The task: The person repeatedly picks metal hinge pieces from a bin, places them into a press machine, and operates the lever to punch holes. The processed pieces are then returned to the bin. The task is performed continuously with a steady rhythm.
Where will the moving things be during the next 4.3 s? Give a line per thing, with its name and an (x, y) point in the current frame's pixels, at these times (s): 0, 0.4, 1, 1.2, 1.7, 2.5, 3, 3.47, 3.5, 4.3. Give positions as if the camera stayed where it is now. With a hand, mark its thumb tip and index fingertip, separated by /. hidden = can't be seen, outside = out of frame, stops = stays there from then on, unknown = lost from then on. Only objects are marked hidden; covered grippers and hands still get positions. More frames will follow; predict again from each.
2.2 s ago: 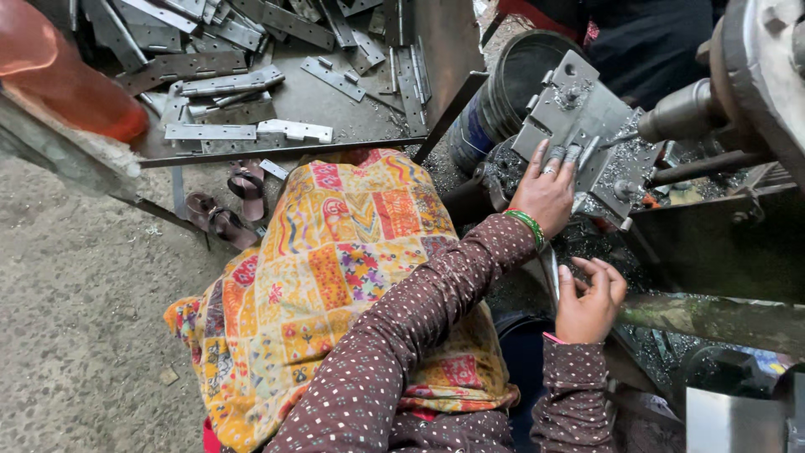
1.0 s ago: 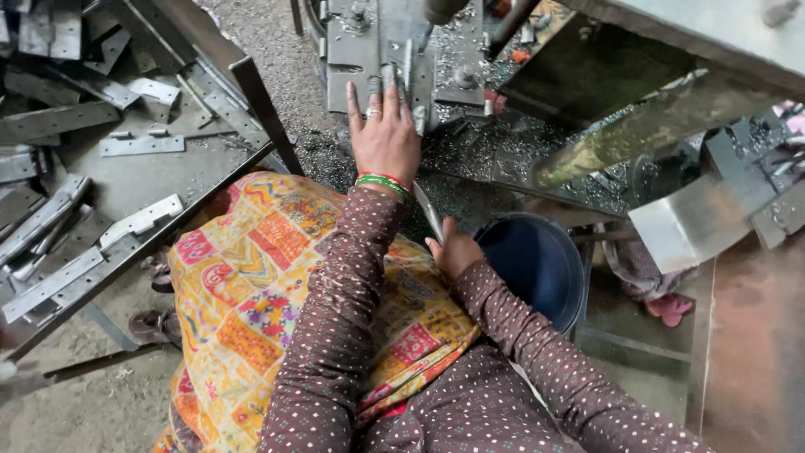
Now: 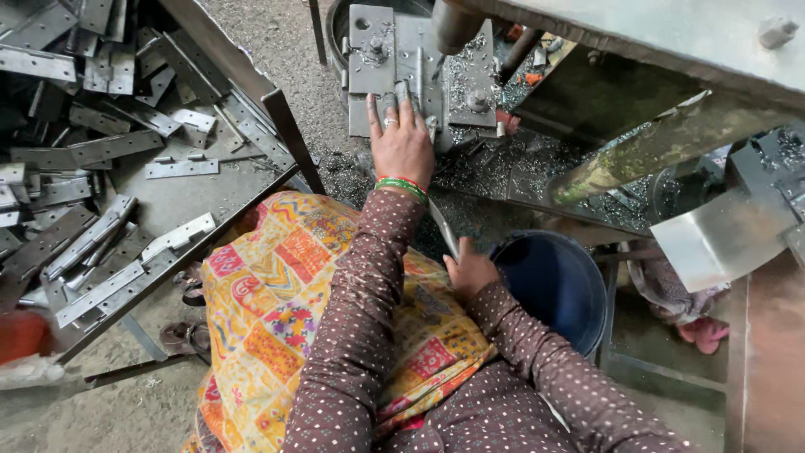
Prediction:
steel press lever: (440, 224) (444, 205) (448, 208) (446, 230) (438, 197) (447, 190) stops
steel hinge: (418, 78) (412, 69) (418, 67) (427, 59) (415, 56) stops
left hand: (420, 125)/(410, 109) (410, 122)/(404, 95) (415, 119)/(413, 109) (422, 110)/(417, 104) (372, 188)/(362, 166) (113, 237)/(122, 224) (106, 252)/(112, 235) (148, 238)/(151, 222) (152, 236)/(155, 220) (174, 215)/(189, 206)
right hand: (445, 254)/(465, 240) (443, 243)/(469, 231) (449, 251)/(473, 237) (447, 268)/(465, 253) (451, 224)/(466, 204) (270, 298)/(258, 286) (265, 301)/(248, 291) (270, 315)/(256, 306) (270, 315)/(257, 307) (284, 319)/(272, 309)

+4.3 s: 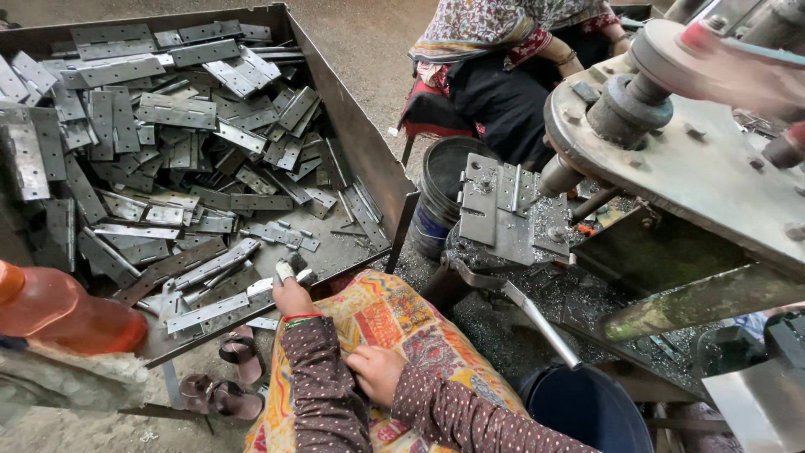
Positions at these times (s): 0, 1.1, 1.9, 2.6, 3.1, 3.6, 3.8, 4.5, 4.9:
steel press lever: (516, 296) (507, 295) (507, 298) (504, 296) (506, 296) (500, 298) (499, 296) (487, 322) (494, 309)
steel hinge: hidden hidden (214, 267) (196, 293) (199, 285) (461, 219) (488, 235) (494, 229) (494, 228)
steel hinge: (216, 264) (207, 270) (233, 267) stops
left hand: (280, 266)/(291, 262) (219, 284)/(205, 270) (203, 281)/(200, 270) (213, 286)/(209, 289) (217, 284)/(192, 274) (445, 234)/(441, 217) (485, 267)/(479, 242) (490, 253)/(485, 240) (486, 254)/(483, 236)
right hand: (357, 376)/(349, 364) (539, 356)/(536, 320) (546, 324)/(539, 324) (543, 326)/(536, 324) (529, 336)/(538, 325) (506, 327)/(526, 325) (504, 327)/(524, 323) (493, 346)/(504, 351) (494, 337)/(514, 332)

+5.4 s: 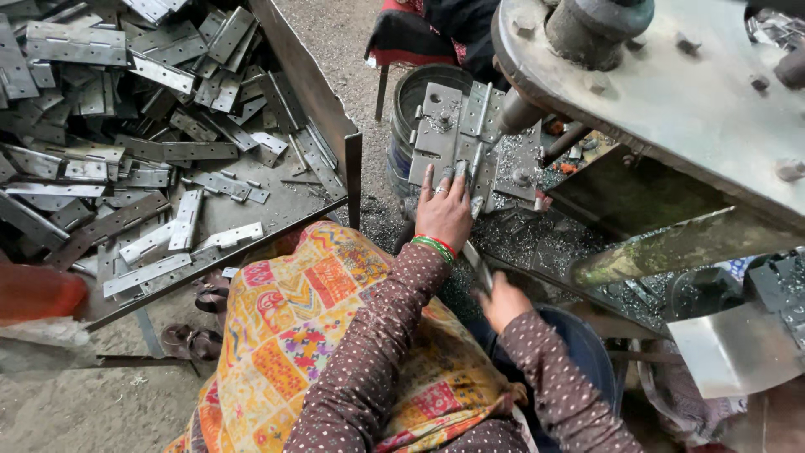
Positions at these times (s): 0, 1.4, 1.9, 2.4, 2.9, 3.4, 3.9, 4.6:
steel press lever: (475, 260) (475, 256) (480, 247) (476, 252) (497, 256) (497, 256) (497, 256) (474, 273)
steel hinge: (475, 169) (477, 139) (480, 128) (479, 121) (486, 201) (451, 159) (479, 168) (476, 166)
left hand: (464, 198)/(462, 181) (470, 178)/(467, 169) (466, 170)/(466, 160) (468, 163)/(465, 154) (476, 227)/(477, 214) (481, 181)/(480, 173) (473, 207)/(469, 182) (468, 200)/(463, 182)
right hand: (478, 290)/(496, 281) (475, 290)/(495, 279) (474, 288)/(504, 275) (482, 284)/(501, 277) (523, 251)/(543, 238) (525, 253)/(551, 236) (517, 255)/(537, 238) (471, 308)/(497, 285)

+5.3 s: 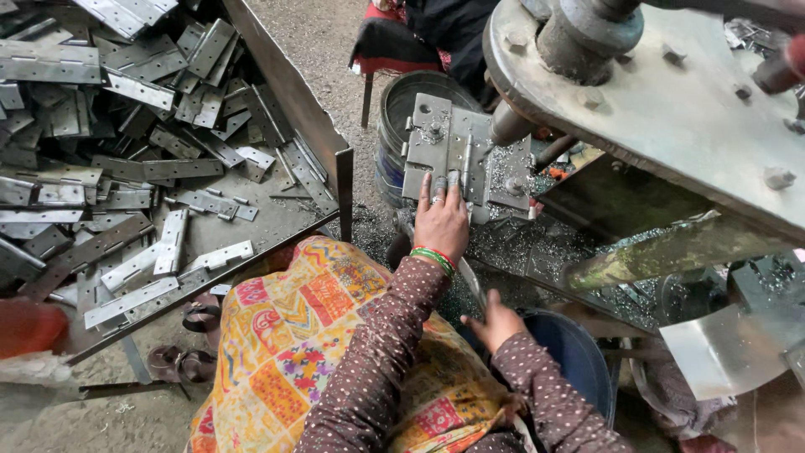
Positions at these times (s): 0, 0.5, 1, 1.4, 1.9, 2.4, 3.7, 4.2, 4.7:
steel press lever: (469, 277) (464, 275) (464, 282) (471, 269) (452, 257) (484, 251) (500, 258) (498, 252) (491, 254)
steel hinge: (464, 167) (468, 139) (467, 132) (470, 126) stops
steel hinge: (171, 242) (171, 242) (171, 242) (171, 242) (160, 233) (171, 224) (472, 201) (471, 171) (467, 168)
left hand: (462, 203)/(456, 190) (461, 193)/(456, 177) (460, 172)/(456, 168) (432, 215)/(433, 192) (191, 232)/(171, 225) (185, 248)/(155, 225) (476, 230)/(476, 217) (461, 211)/(455, 189) (459, 200)/(451, 181)
right hand: (465, 313)/(493, 292) (461, 318)/(486, 295) (462, 320)/(485, 298) (497, 285)/(509, 270) (512, 265)/(515, 258) (541, 264)/(548, 264) (496, 268)/(500, 263) (489, 270)/(494, 263) (484, 273)/(491, 264)

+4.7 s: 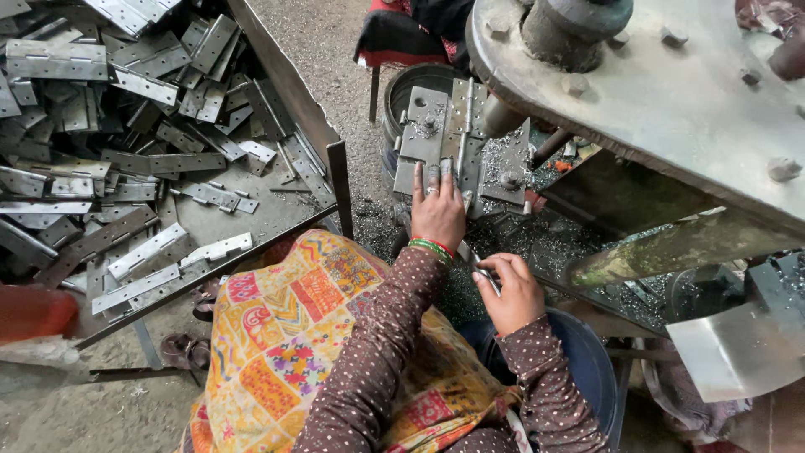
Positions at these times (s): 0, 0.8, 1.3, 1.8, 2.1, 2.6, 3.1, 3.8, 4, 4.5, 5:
steel press lever: (470, 257) (461, 279) (456, 279) (458, 280) (464, 257) (459, 277) (482, 260) (482, 260) (482, 260) (457, 272) (467, 259)
steel hinge: (459, 166) (460, 178) (458, 156) (465, 146) (464, 139) (464, 133) (472, 200) (448, 166) (446, 177) (460, 171) (461, 157)
left hand: (452, 199)/(445, 180) (452, 210)/(448, 194) (452, 206)/(449, 190) (458, 186)/(455, 173) (454, 180)/(453, 169) (454, 168)/(454, 162) (464, 235)/(462, 215) (446, 181)/(444, 159) (428, 190)/(427, 166) (452, 203)/(448, 183) (457, 189)/(450, 166)
right hand: (476, 274)/(484, 265) (462, 312)/(485, 297) (455, 319)/(477, 307) (457, 318)/(478, 304) (468, 297)/(493, 286) (458, 314)/(481, 304) (503, 268)/(531, 252) (497, 273)/(522, 257) (493, 274)/(516, 258) (461, 311)/(487, 280) (466, 301)/(490, 291)

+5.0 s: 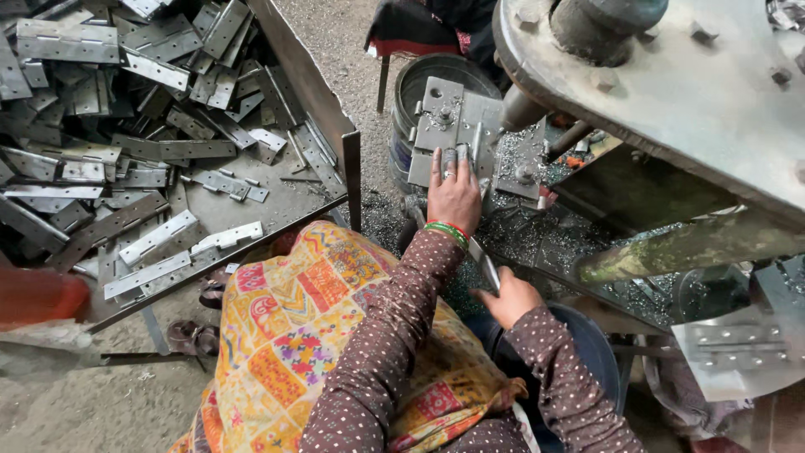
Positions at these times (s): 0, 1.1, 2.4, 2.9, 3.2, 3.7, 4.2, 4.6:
steel press lever: (481, 257) (472, 268) (429, 270) (451, 263) (422, 264) (421, 267) (466, 266) (477, 251)
steel hinge: (475, 152) (480, 136) (476, 124) stops
steel hinge: (160, 239) (160, 239) (169, 244) (160, 247) (165, 235) (174, 231) (418, 190) (466, 188)
left hand: (470, 185)/(463, 162) (471, 186)/(468, 174) (180, 247)/(179, 236) (198, 199)/(202, 190) (207, 210)/(207, 209) (189, 232)/(195, 219) (440, 231)/(437, 219) (454, 245)/(459, 213)
right hand: (474, 298)/(498, 288) (468, 306)/(496, 292) (519, 263)/(524, 258) (539, 271)/(545, 269) (520, 272)/(523, 266) (481, 283)/(486, 275) stops

